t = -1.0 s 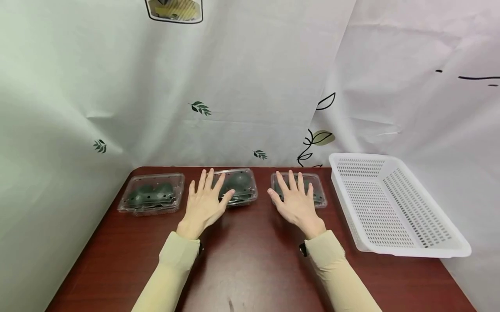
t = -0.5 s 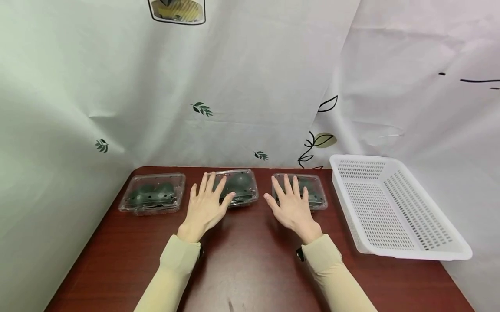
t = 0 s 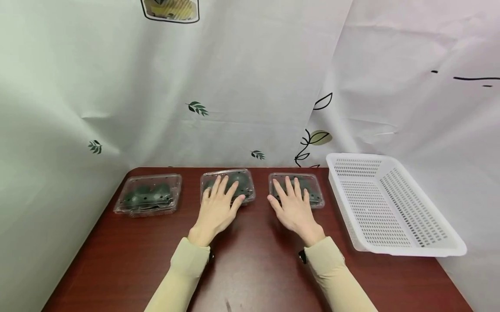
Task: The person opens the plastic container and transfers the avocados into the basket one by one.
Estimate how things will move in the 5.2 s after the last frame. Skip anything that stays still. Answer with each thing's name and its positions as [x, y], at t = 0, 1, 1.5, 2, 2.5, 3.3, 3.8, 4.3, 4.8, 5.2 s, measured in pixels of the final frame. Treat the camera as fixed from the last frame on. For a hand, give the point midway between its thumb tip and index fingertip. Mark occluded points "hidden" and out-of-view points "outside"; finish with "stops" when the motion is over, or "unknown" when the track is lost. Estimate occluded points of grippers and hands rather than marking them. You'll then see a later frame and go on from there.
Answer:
left hand: [236, 190] [263, 198] [267, 200] stops
right hand: [269, 189] [273, 200] [273, 205] [272, 208] [271, 206] [269, 203] [270, 196] [272, 203] [298, 207] [310, 209]

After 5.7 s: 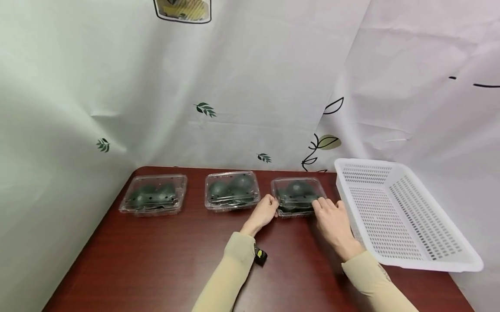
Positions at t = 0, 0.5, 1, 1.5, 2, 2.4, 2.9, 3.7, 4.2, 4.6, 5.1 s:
clear plastic clamshell container: [299, 197] [300, 198] [301, 194] [300, 189] [299, 186] stops
right hand: [318, 212] [325, 194] [319, 175] [313, 158] [309, 149] [309, 149] [308, 150] [296, 175] [282, 195] [279, 200] [276, 200]

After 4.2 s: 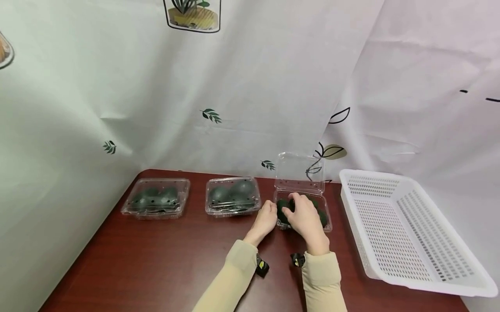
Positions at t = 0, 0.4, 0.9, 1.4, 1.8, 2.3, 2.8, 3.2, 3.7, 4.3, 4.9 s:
dark green avocado: [285, 211] [285, 210] [284, 210] [286, 208] [286, 204] [293, 199] [307, 192] [340, 184] [371, 189] [368, 191] [361, 200]
right hand: [285, 203] [282, 208] [278, 208] [279, 207] [283, 203] [289, 197] [305, 190] [338, 182] [370, 186] [366, 185] [357, 196]

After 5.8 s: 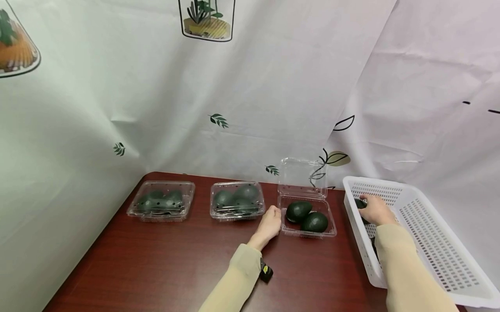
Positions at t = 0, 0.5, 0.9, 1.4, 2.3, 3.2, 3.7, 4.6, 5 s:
dark green avocado: [298, 211] [298, 211] [298, 211] [298, 211] [298, 211] [297, 212] [297, 212] [324, 188] [356, 178]
right hand: [359, 205] [366, 189] [360, 168] [327, 176] [294, 206] [292, 214] [292, 215] [321, 190] [354, 180]

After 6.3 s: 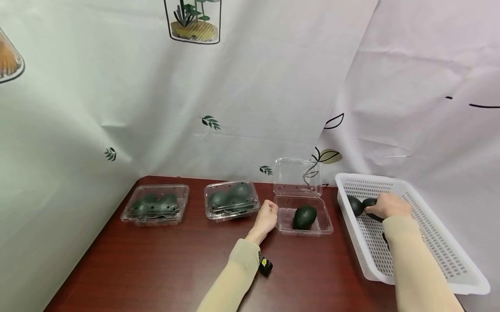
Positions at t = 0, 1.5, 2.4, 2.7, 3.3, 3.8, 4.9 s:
dark green avocado: [305, 218] [305, 218] [305, 218] [305, 218] [304, 218] [304, 214] [318, 188]
right hand: [374, 212] [355, 176] [298, 208] [297, 218] [300, 219] [299, 217] [313, 193]

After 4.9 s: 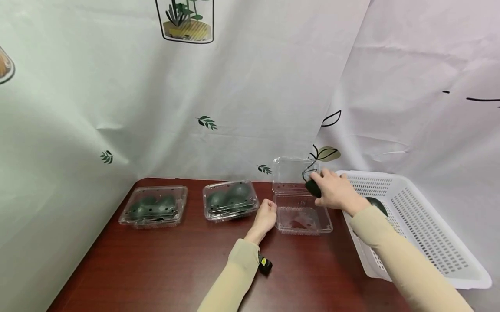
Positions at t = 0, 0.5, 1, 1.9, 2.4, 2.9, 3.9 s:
dark green avocado: [316, 186] [364, 181] [395, 196] [394, 217] [395, 222] stops
left hand: [273, 207] [273, 207] [273, 208] [273, 208] [272, 206] [271, 212] [229, 196]
right hand: [312, 192] [360, 181] [391, 198] [391, 215] [389, 214] [373, 193] [289, 186]

